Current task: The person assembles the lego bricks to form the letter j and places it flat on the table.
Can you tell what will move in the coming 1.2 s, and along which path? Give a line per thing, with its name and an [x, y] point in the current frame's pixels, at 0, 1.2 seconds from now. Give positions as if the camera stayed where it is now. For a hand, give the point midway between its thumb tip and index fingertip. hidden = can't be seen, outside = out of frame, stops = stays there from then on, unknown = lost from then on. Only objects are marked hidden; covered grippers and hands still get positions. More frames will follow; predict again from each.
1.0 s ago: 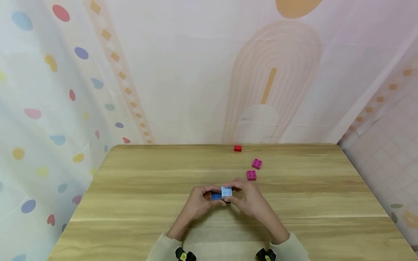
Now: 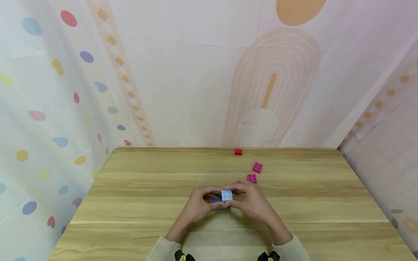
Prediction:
right hand: [214, 195] [235, 177]

